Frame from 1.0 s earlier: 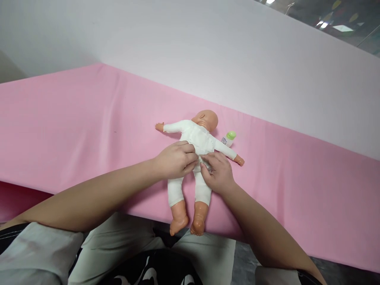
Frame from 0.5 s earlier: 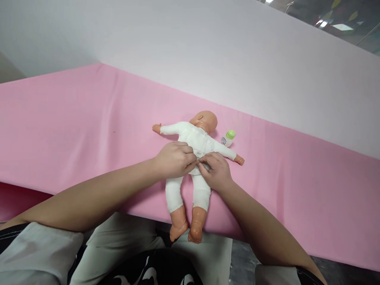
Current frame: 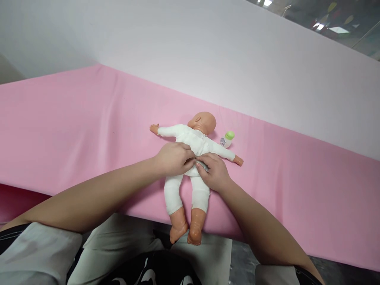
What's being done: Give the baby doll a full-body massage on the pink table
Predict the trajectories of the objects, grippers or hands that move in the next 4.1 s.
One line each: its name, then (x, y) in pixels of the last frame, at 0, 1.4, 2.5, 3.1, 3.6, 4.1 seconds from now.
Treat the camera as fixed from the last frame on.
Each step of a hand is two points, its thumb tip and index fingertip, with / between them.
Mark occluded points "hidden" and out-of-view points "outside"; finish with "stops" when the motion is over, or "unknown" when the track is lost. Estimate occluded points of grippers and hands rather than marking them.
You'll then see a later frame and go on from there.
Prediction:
baby doll with white cloth body: (192, 154) (193, 157) (193, 155) (192, 156) (192, 153) (196, 167)
left hand: (193, 160)/(191, 161) (196, 159)/(199, 148) (198, 159)/(201, 140) (186, 137)/(178, 140) (197, 148)/(187, 148) (205, 195)/(215, 179)
right hand: (197, 163)/(194, 161) (200, 159)/(199, 147) (199, 159)/(202, 141) (206, 153)/(207, 145) (214, 146)/(205, 147) (214, 151)/(193, 146)

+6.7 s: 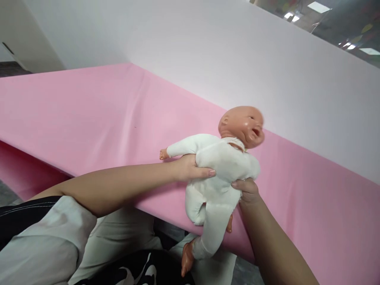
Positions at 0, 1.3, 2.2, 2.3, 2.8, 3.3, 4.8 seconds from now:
baby doll with white cloth body: (221, 174) (210, 160) (213, 151) (213, 148) (214, 149) (212, 150) (206, 161)
left hand: (215, 175)/(221, 166) (207, 155)/(197, 156) unknown
right hand: (230, 175)/(222, 161) (220, 161)/(222, 169) (221, 173)/(220, 163) (217, 177)/(218, 164) (219, 173)/(216, 163) (221, 169)/(218, 165) unknown

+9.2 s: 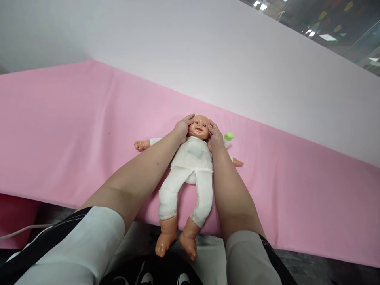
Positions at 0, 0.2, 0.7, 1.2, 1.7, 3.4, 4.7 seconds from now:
left hand: (195, 120)/(195, 114) (200, 122)/(197, 115) (199, 119)/(198, 115) (199, 123)/(197, 115) (197, 119)/(198, 115) (195, 123)/(197, 120) (200, 131)/(195, 119)
right hand: (207, 124)/(209, 120) (204, 123)/(208, 120) (208, 121)/(208, 122) (203, 123)/(208, 118) (208, 121)/(207, 120) (208, 127)/(208, 124) (199, 131)/(208, 126)

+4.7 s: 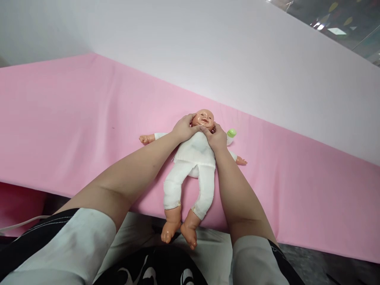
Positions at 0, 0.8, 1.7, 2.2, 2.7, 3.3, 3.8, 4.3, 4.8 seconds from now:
left hand: (203, 127)/(198, 115) (202, 123)/(201, 116) (197, 118)/(198, 115) unknown
right hand: (202, 127)/(211, 122) (207, 124)/(210, 122) (211, 123)/(211, 121) (205, 126)/(211, 122) (208, 124)/(211, 122) (208, 125)/(211, 121) (207, 125)/(211, 122) (214, 127)/(212, 123) (229, 140)/(233, 129)

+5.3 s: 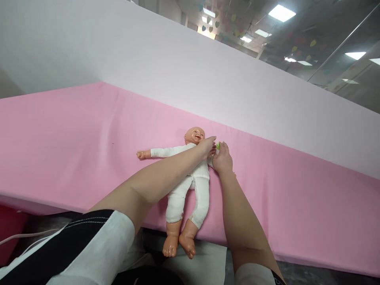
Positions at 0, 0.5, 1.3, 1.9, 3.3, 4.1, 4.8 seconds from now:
left hand: (216, 136)/(216, 142) (189, 133)/(200, 139) (180, 129)/(200, 135) (183, 130)/(202, 136) unknown
right hand: (217, 153)/(219, 142) (182, 162)/(184, 143) (178, 164)/(186, 143) (172, 172)/(181, 143) (199, 154)/(197, 151) (171, 201)/(165, 177) (205, 158)/(202, 153)

